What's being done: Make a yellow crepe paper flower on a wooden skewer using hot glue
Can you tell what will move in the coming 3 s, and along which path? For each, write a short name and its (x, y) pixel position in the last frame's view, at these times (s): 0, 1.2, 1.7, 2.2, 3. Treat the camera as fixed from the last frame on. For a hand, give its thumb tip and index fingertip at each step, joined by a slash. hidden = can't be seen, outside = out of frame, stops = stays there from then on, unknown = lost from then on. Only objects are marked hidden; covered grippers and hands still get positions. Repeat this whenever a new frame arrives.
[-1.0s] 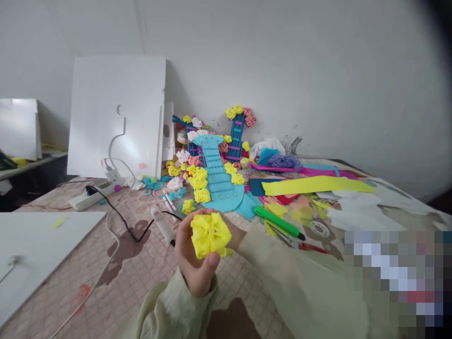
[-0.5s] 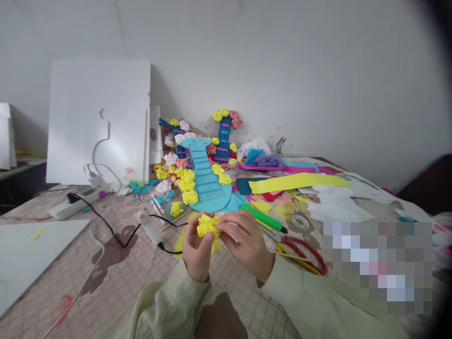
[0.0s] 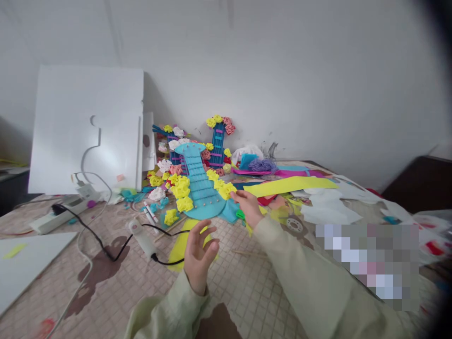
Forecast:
left hand: (213, 240)/(206, 224) (216, 246)/(215, 230) (215, 248)/(215, 231) (214, 248)/(215, 231) (215, 247)/(222, 234)

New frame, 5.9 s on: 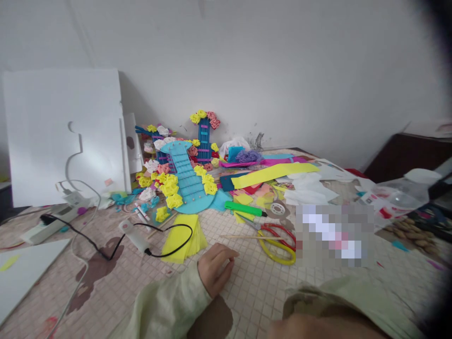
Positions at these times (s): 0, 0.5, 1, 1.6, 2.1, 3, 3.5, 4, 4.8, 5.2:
green utility knife: (245, 209) (245, 209) (245, 209) (245, 209) (245, 209) (267, 192) (275, 199) stops
small yellow crepe paper sheet: (244, 200) (244, 200) (244, 200) (244, 200) (244, 200) (244, 200) (244, 200) (248, 188) (222, 229) (222, 235)

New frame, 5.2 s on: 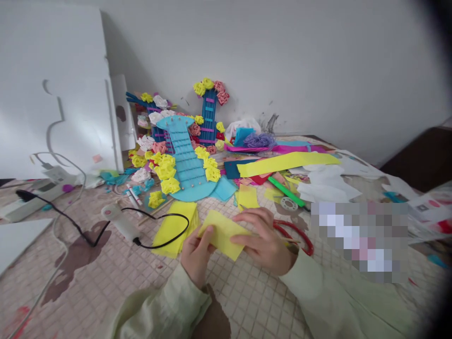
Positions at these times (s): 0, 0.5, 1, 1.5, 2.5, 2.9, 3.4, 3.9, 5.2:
small yellow crepe paper sheet: (224, 234) (229, 233) (234, 229) (231, 241) (238, 254) (237, 256) (237, 256) (236, 253) (228, 240)
left hand: (213, 227)/(216, 226) (215, 235)/(214, 220) (221, 244)/(225, 239) (235, 251)/(228, 235) (239, 263)/(244, 249) (238, 267)/(243, 244) (238, 266)/(242, 243) (237, 264)/(239, 240) unknown
right hand: (243, 236)/(232, 243) (252, 234)/(241, 233) (254, 230)/(252, 231) (242, 239)/(244, 234) (242, 235)/(240, 222) (241, 236)/(239, 222) (241, 234)/(240, 222) (242, 235)/(240, 224) (233, 249)/(236, 247)

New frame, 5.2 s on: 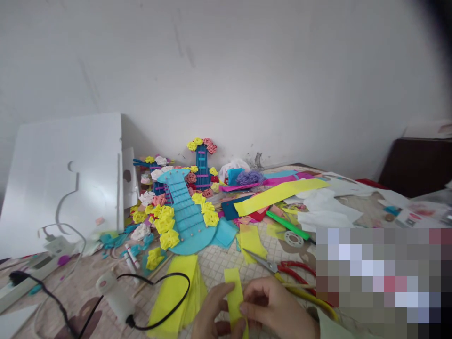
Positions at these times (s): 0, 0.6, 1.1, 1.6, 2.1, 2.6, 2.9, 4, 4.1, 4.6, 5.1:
small yellow crepe paper sheet: (235, 299) (238, 308) (232, 303) (228, 298) (233, 307) (224, 300) (224, 301) outside outside (242, 325) (242, 324)
right hand: (241, 312)/(244, 308) (239, 316)/(245, 315) (237, 320)/(240, 320) (237, 323)/(241, 325) (235, 321)/(242, 336) (234, 332)/outside (235, 331)/outside (251, 315)/(249, 313) (248, 326)/(246, 312) (243, 303)/(248, 317) (244, 308)/(257, 318)

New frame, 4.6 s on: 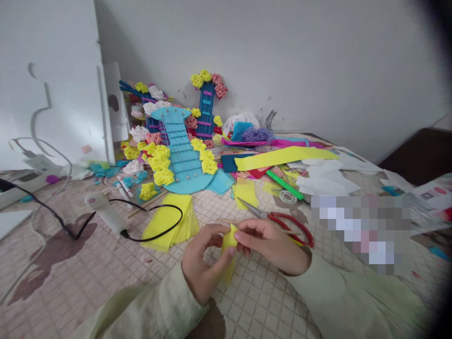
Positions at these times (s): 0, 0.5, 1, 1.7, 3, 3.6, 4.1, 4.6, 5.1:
small yellow crepe paper sheet: (229, 250) (230, 249) (219, 241) (223, 254) (226, 262) (227, 266) (229, 267) (224, 261) (228, 271)
left hand: (233, 249)/(231, 234) (236, 247)/(237, 234) (224, 237)/(227, 241) (227, 235)/(226, 238) (229, 239)/(230, 248) (229, 240)/(231, 252) (229, 240)/(230, 254) (224, 235)/(228, 245) (231, 243)/(231, 259)
right hand: (234, 234)/(235, 245) (235, 238)/(244, 247) (255, 215)/(257, 216) (244, 220)/(243, 227) (236, 236)/(228, 236) (255, 204)/(256, 221) (230, 247)/(226, 242) (271, 198)/(268, 212) (235, 234)/(232, 225)

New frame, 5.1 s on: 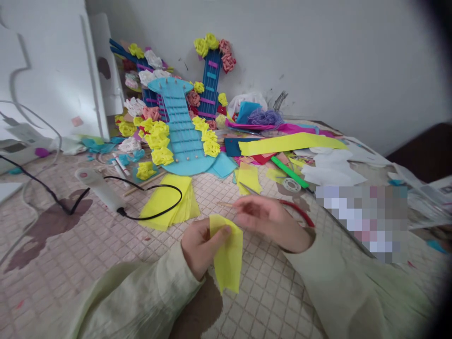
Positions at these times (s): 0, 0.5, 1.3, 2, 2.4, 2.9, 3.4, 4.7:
small yellow crepe paper sheet: (227, 252) (237, 252) (239, 251) (237, 256) (234, 255) (232, 258) (231, 260) (227, 256)
left hand: (232, 226)/(231, 241) (238, 231)/(240, 243) (233, 225)/(234, 238) (230, 222)/(232, 236) (235, 228)/(235, 237) (237, 230)/(231, 243) stops
right hand: (238, 217)/(234, 208) (233, 217)/(233, 225) (235, 219)/(237, 218) (238, 228)/(229, 224) (235, 225)/(230, 220) (232, 225)/(227, 224) stops

